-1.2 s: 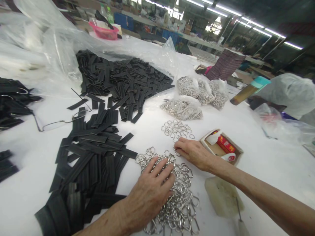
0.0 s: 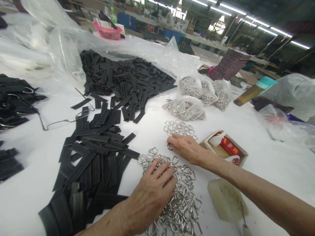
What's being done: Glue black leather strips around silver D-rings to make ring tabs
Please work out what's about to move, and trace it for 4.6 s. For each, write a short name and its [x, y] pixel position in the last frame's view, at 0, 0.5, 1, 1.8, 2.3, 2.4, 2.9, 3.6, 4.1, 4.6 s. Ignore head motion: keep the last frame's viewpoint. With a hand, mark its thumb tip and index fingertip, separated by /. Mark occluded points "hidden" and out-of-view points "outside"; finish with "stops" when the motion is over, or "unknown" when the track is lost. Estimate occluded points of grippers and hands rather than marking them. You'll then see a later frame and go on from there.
silver D-ring: hidden [180, 153] [184, 151] [182, 148] [183, 146] [183, 146] hidden hidden hidden hidden
silver D-ring: hidden hidden hidden [187, 165] [188, 165] [188, 165] [186, 152] hidden hidden hidden
silver D-ring: hidden hidden hidden hidden hidden hidden [181, 169] [181, 163] [178, 142] hidden
left hand: [175, 189]/[176, 182] [172, 187]/[175, 182] [171, 185]/[175, 182] [171, 185]/[176, 181] [170, 185]/[176, 181] [170, 185]/[176, 181] [170, 185]/[175, 183] [169, 185]/[174, 184] [169, 190]/[175, 191] [167, 189]/[172, 190]
right hand: [173, 146]/[171, 148] [183, 155]/[180, 157] [188, 155]/[187, 159] [184, 149]/[186, 153] [191, 164]/[189, 165] [194, 170]/[191, 171] [188, 148]/[188, 154] [185, 160]/[185, 163] [183, 147]/[178, 147] [153, 147]/[153, 152]

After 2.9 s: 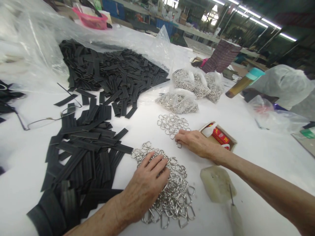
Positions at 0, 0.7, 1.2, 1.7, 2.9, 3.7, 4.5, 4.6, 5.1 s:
silver D-ring: [174, 161] [174, 155] [171, 135] hidden hidden hidden hidden hidden hidden
silver D-ring: hidden hidden [147, 147] [145, 145] [150, 148] [163, 135] hidden hidden hidden
left hand: [163, 176]/[168, 174] [162, 176]/[168, 175] [162, 181]/[168, 182] [161, 181]/[166, 180] [161, 180]/[166, 177] [159, 175]/[163, 166] [160, 173]/[164, 164] [160, 173]/[164, 163] [161, 171]/[163, 165]
right hand: [181, 141]/[180, 146] [178, 152]/[178, 155] [176, 139]/[171, 140] [146, 142]/[146, 146] [154, 146]/[154, 149] [169, 133]/[163, 132] [164, 140]/[165, 144] [165, 140]/[165, 144] [169, 139]/[166, 141]

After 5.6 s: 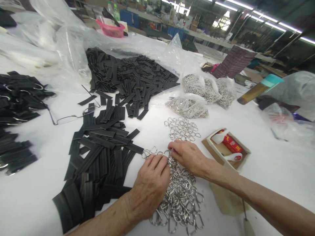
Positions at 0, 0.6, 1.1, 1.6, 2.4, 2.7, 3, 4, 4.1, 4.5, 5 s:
silver D-ring: [170, 152] [172, 146] [175, 143] [175, 141] [175, 141] hidden hidden hidden hidden hidden hidden
silver D-ring: hidden hidden [175, 160] [178, 157] [179, 153] [182, 142] hidden hidden hidden hidden hidden
silver D-ring: hidden hidden hidden hidden hidden hidden hidden [179, 165] [179, 168] [181, 162] [184, 157]
right hand: [174, 152]/[171, 154] [175, 146]/[174, 149] [181, 149]/[178, 152] [182, 154]/[181, 159] [182, 149]/[181, 153] [188, 144]/[183, 146] [178, 158]/[178, 163] [181, 161]/[183, 164] [182, 167]/[183, 170] [185, 159]/[186, 164] [187, 155]/[188, 159]

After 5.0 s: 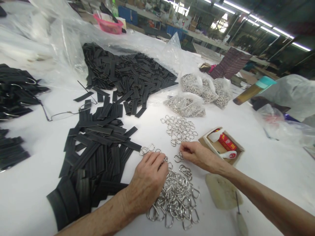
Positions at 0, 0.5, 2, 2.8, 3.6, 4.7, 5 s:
silver D-ring: [177, 159] [177, 159] [177, 159] [179, 152] [182, 149] hidden hidden
silver D-ring: [183, 168] [183, 168] [187, 163] hidden hidden hidden hidden
tangled clump of silver D-rings: hidden hidden hidden hidden [170, 168] [164, 160] [164, 160]
left hand: [164, 169]/[167, 170] [165, 168]/[167, 169] [168, 167]/[168, 168] [168, 167]/[168, 168] [168, 168]/[167, 168] [154, 166]/[165, 150] [153, 165]/[165, 150]
right hand: [183, 153]/[185, 157] [187, 164]/[186, 166] [190, 158]/[190, 163] [183, 156]/[182, 161] [186, 172]/[183, 176] [172, 159]/[167, 156] [169, 154]/[167, 156]

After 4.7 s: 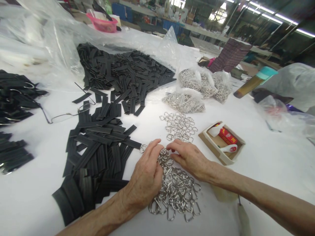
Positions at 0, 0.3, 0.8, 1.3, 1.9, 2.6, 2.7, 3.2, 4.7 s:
tangled clump of silver D-rings: [164, 157] [164, 157] [164, 155] [166, 158] [166, 159] [166, 158] [166, 158] [164, 160] [152, 156]
silver D-ring: hidden hidden [163, 148] [166, 141] hidden hidden hidden hidden hidden
left hand: [155, 162]/[165, 146] [153, 162]/[165, 147] [156, 160]/[163, 157] [155, 161]/[163, 158] [156, 162]/[165, 160] [158, 162]/[165, 161] [158, 162]/[165, 161] [154, 161]/[161, 159] [136, 156]/[143, 158]
right hand: [172, 155]/[167, 153] [169, 150]/[167, 153] [165, 146]/[166, 150] [171, 140]/[169, 143] [171, 151]/[168, 153] [169, 150]/[169, 154] [170, 150]/[170, 154] [182, 146]/[177, 148] [151, 143]/[151, 145]

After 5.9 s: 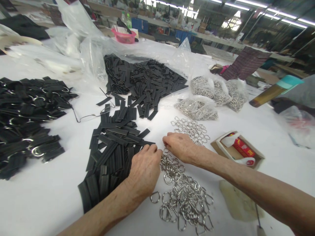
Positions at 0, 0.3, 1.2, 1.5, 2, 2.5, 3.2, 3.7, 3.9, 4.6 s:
tangled clump of silver D-rings: [166, 159] [164, 159] [168, 159] [169, 162] [170, 163] [168, 162] [169, 163] [171, 165] [171, 167] [171, 169]
silver D-ring: hidden hidden [171, 149] [175, 149] [175, 145] hidden hidden hidden hidden hidden
silver D-ring: hidden hidden hidden hidden hidden hidden hidden hidden [177, 159] [179, 151]
left hand: [153, 157]/[159, 159] [152, 151]/[160, 147] [159, 154]/[168, 151] [159, 156]/[170, 151] [159, 161]/[167, 161] [156, 158]/[163, 159] [158, 159]/[165, 162] [159, 161]/[167, 163] stops
right hand: [169, 145]/[167, 147] [171, 145]/[167, 144] [175, 152]/[171, 153] [178, 144]/[175, 147] [179, 143]/[175, 144] [170, 148]/[170, 150] [169, 145]/[167, 146] unknown

